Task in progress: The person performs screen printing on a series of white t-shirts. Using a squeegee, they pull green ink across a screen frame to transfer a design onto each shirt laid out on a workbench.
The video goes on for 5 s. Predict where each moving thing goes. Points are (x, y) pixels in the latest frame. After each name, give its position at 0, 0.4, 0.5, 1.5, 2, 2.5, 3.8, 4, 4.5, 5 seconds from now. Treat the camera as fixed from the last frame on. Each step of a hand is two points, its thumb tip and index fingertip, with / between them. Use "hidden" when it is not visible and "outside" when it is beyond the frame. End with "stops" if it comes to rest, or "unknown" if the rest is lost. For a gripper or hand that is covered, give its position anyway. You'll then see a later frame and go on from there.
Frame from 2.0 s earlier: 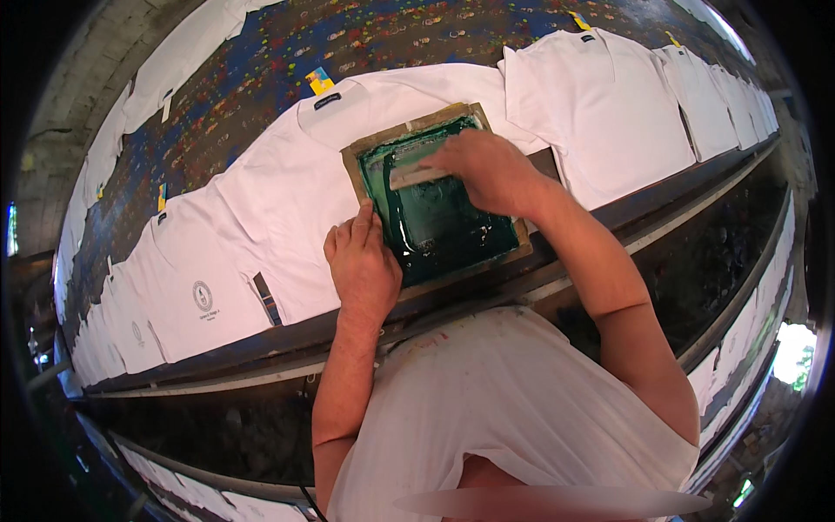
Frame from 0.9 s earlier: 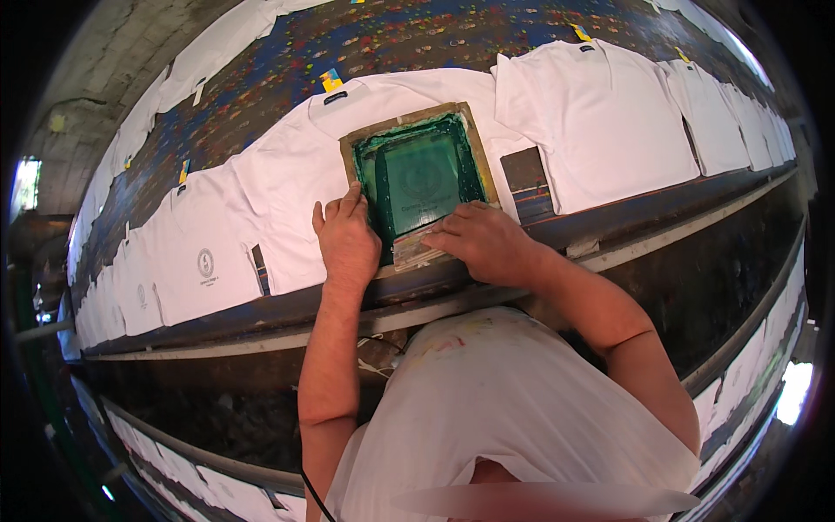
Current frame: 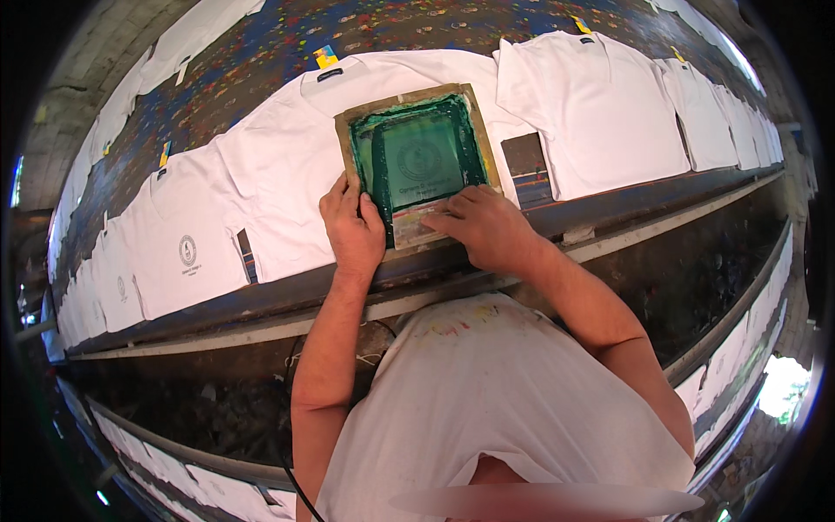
wooden screen printing frame with green ink: (419, 167) (416, 163) (420, 163) (672, 218) (691, 203) (693, 164) (634, 134) (633, 131) (635, 130) (628, 131)
paint-stained wooden squeegee: (427, 224) (439, 240) (441, 242) (660, 278) (679, 257) (695, 215) (662, 182) (662, 178) (662, 177) (669, 173)
left hand: (365, 201)/(357, 174) (367, 208)/(366, 181) (367, 208)/(366, 183) (652, 226)/(655, 210) (678, 201)/(677, 194) (673, 177)/(679, 162) (614, 162)/(615, 149) (609, 158)/(610, 145) stops
right hand: (464, 231)/(429, 218) (476, 207)/(479, 170) (489, 177)/(495, 145) (699, 250)/(691, 229) (713, 247)/(706, 231) (717, 197)/(713, 184) (667, 161)/(666, 140) (668, 156)/(665, 135) (666, 155)/(664, 134) (678, 178)/(680, 153)

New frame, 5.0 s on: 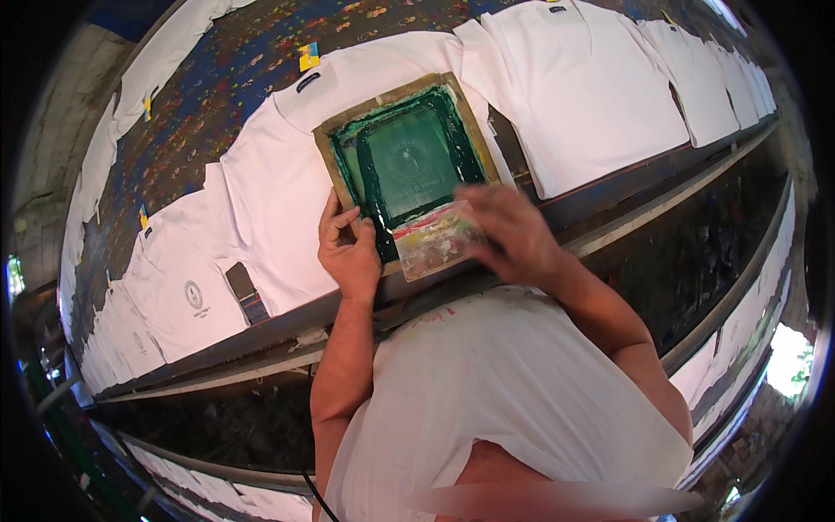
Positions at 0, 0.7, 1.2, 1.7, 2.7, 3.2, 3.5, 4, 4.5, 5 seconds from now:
paint-stained wooden squeegee: (437, 241) (405, 156) (410, 187) (417, 185) (402, 171) (394, 162) (419, 220) (431, 258) (446, 253) (450, 259)
left hand: (365, 223)/(358, 210) (363, 220)/(350, 191) (355, 222)/(355, 197) (359, 218)/(355, 192) (344, 206)/(341, 186) (351, 213)/(342, 189) (356, 211)/(344, 187) (358, 212)/(344, 185) (358, 213)/(354, 188) (354, 231)/(356, 207)
right hand: (476, 234)/(465, 199) (442, 147)/(415, 141) (453, 187)/(415, 178) (458, 173)/(429, 171) (439, 157)/(412, 157) (440, 154)/(402, 152) (462, 215)/(425, 212) (440, 295)/(415, 277) (496, 307)/(474, 299) (495, 175)/(483, 151)

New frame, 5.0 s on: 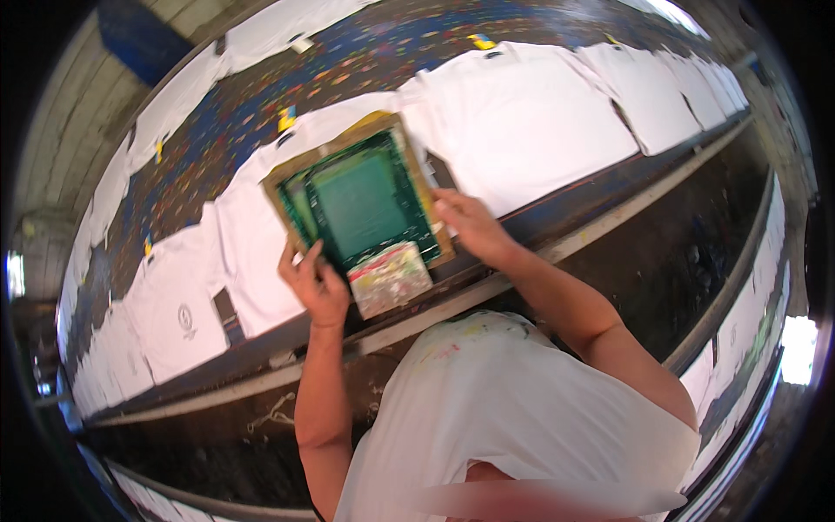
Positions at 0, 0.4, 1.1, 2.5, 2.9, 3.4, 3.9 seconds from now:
wooden screen printing frame with green ink: (359, 206) (487, 156) (587, 137) (569, 128) (559, 134) (569, 128) (568, 131)
paint-stained wooden squeegee: (390, 279) (537, 220) (625, 179) (614, 161) (622, 153) (611, 142) (575, 92)
left hand: (318, 263)/(317, 241) (434, 204)/(427, 189) (566, 167)/(566, 150) (541, 165)/(539, 154) (536, 162)/(531, 149) (546, 153)/(533, 130) (533, 148)/(529, 131)
right hand: (436, 208)/(427, 191) (556, 169)/(544, 150) (634, 153)/(626, 140) (620, 144)/(616, 126) (621, 182)/(612, 166) (616, 145)/(603, 139) (575, 99)/(560, 92)

